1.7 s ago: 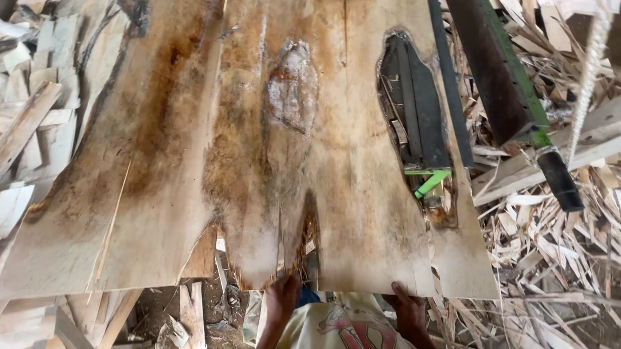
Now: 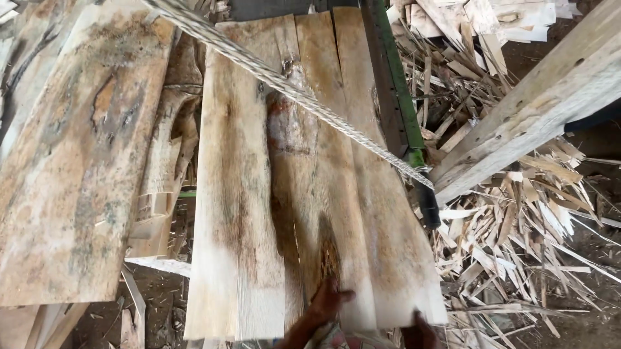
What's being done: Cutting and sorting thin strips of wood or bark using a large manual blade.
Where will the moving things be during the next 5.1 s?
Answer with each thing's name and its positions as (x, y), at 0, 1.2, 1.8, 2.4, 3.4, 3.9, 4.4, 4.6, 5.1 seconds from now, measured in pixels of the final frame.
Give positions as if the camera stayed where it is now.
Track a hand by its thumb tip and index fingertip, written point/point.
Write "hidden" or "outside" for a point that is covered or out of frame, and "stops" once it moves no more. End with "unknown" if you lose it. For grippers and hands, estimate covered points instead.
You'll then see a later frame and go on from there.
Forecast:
wide veneer sheet with whitish knot: (296, 184) (306, 138) (304, 127) (308, 111) (295, 106) (300, 103) (297, 98) (296, 98) (187, 110)
long green lever blade with black handle: (398, 87) (398, 87) (386, 81) (391, 85) (384, 99) (396, 79) (389, 66) stops
left hand: (354, 291)/(336, 274) (360, 245)/(348, 233) (360, 216)/(349, 201) (360, 190)/(357, 190) (348, 175)/(332, 175) (309, 181)/(289, 177) (222, 168)/(197, 168) (204, 169)/(182, 171) (89, 219)/(60, 223)

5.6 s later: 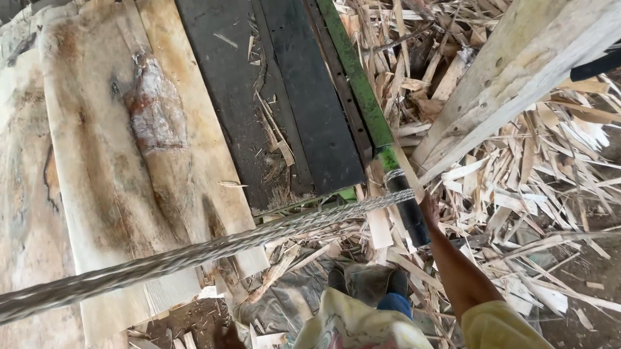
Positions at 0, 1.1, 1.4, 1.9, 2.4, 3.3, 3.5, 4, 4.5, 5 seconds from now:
narrow veneer piece with long hole: (408, 174) (408, 109) (407, 104) (439, 64) outside (198, 125) (215, 134) (220, 148) (232, 155) (280, 157)
left hand: (236, 336)/(220, 330) (306, 163)/(305, 154) (443, 88)/(415, 87) (452, 73)/(441, 45) outside (189, 140)/(181, 125) (218, 185)/(211, 175) (224, 204)/(213, 189) (238, 218)/(236, 211) (272, 230)/(265, 216)
right hand: (416, 197)/(426, 190) (448, 159)/(446, 152) (449, 164)/(453, 163) (451, 161)/(452, 160) (358, 97)/(377, 58) (450, 94)/(447, 84) (475, 109)/(467, 104) (361, 202)/(359, 199) (346, 211)/(348, 209) (399, 212)/(400, 212)

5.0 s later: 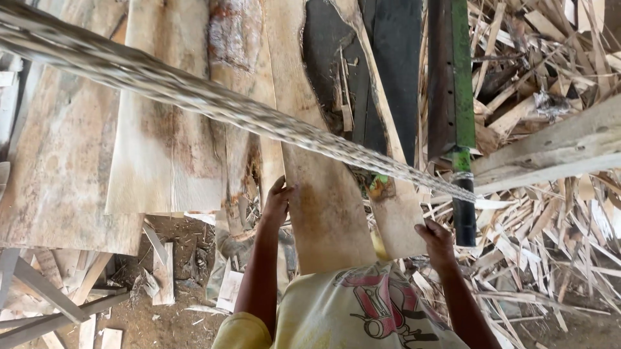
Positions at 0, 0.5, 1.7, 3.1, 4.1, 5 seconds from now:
narrow veneer piece with long hole: (330, 126) (339, 132) (339, 130) (334, 125) (327, 121) (338, 111)
left hand: (293, 188)/(291, 173) (318, 216)/(318, 209) (322, 208)/(322, 204) (316, 208)/(312, 200) (295, 217)/(296, 211) (350, 257)/(343, 235)
right hand: (415, 226)/(415, 227) (426, 230)/(431, 228) (430, 239)/(430, 236) (411, 246)/(425, 225) (378, 229)/(388, 205) (400, 216)/(424, 197)

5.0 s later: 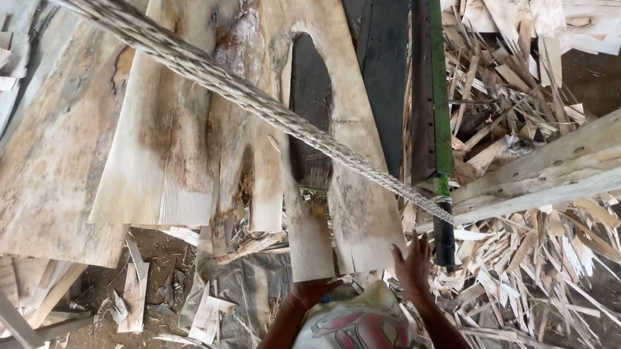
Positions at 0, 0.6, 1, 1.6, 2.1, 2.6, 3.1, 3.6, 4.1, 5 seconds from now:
narrow veneer piece with long hole: (335, 141) (340, 139) (358, 134) (366, 119) (366, 103) (367, 101) (369, 104) (365, 110) (364, 107) (370, 141)
long green lever blade with black handle: (434, 87) (434, 87) (434, 87) (433, 93) (428, 99) (426, 109) (431, 97) (432, 101) (417, 109) (434, 105)
left hand: (343, 284)/(336, 262) (335, 258)/(330, 243) (334, 254)/(340, 251) (357, 228)/(339, 217) (358, 204)/(353, 194) (363, 181)/(358, 171) (361, 185)/(357, 175) (358, 187)/(356, 178) (359, 186)/(357, 179) (344, 254)/(341, 246)
right hand: (392, 243)/(415, 225) (388, 247)/(393, 252) (389, 247)/(389, 254) (428, 242)/(439, 239) (425, 248)/(443, 237) (424, 244)/(443, 222) (438, 237)/(453, 210) (442, 236)/(456, 213) (411, 244)/(425, 230) (405, 222)/(402, 219)

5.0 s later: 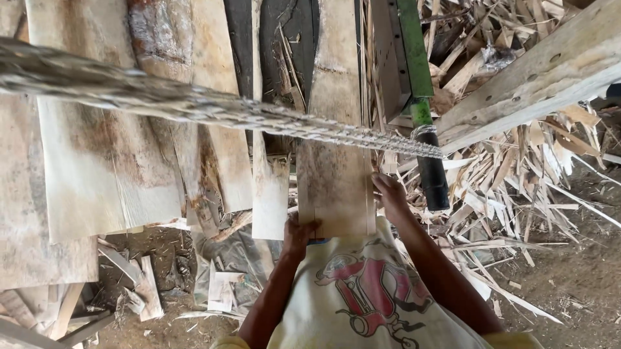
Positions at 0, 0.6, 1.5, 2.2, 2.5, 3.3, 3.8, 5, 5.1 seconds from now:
narrow veneer piece with long hole: (325, 97) (305, 104) (307, 107) (314, 97) (310, 111) (312, 100) (312, 97) (315, 109) (316, 111)
thin veneer offcut strip: (371, 126) (407, 152) hidden hidden hidden hidden hidden hidden hidden
left hand: (319, 221)/(315, 213) (309, 224)/(308, 218) (258, 234)/(258, 231) (280, 226)/(280, 220) (277, 224)/(275, 218) (288, 230)/(296, 229) (292, 230)/(297, 229) (285, 219)/(290, 218) (285, 220)/(287, 217)
right hand: (375, 176)/(373, 173) (417, 224)/(421, 228) (348, 214)/(347, 208) (366, 211)/(365, 207) (366, 208)/(366, 206) (367, 207)/(367, 202) (364, 208)/(365, 208) (364, 210)/(367, 215) (364, 210)/(367, 215)

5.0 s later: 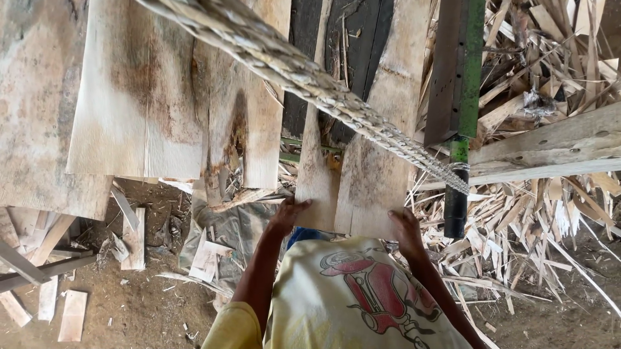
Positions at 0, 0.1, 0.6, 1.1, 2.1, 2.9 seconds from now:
narrow veneer piece with long hole: (369, 97) (369, 100) (366, 100) (368, 92) (376, 90) (393, 109)
left hand: (310, 200)/(312, 200) (309, 201)/(309, 198) (311, 204)/(310, 200) (312, 205)/(310, 199) (314, 207)/(315, 204) (336, 192)/(347, 194)
right hand: (391, 211)/(390, 216) (391, 211)/(391, 217) (394, 213)/(393, 214) (392, 218)/(393, 220) (393, 217)/(395, 212) (369, 215)/(380, 194)

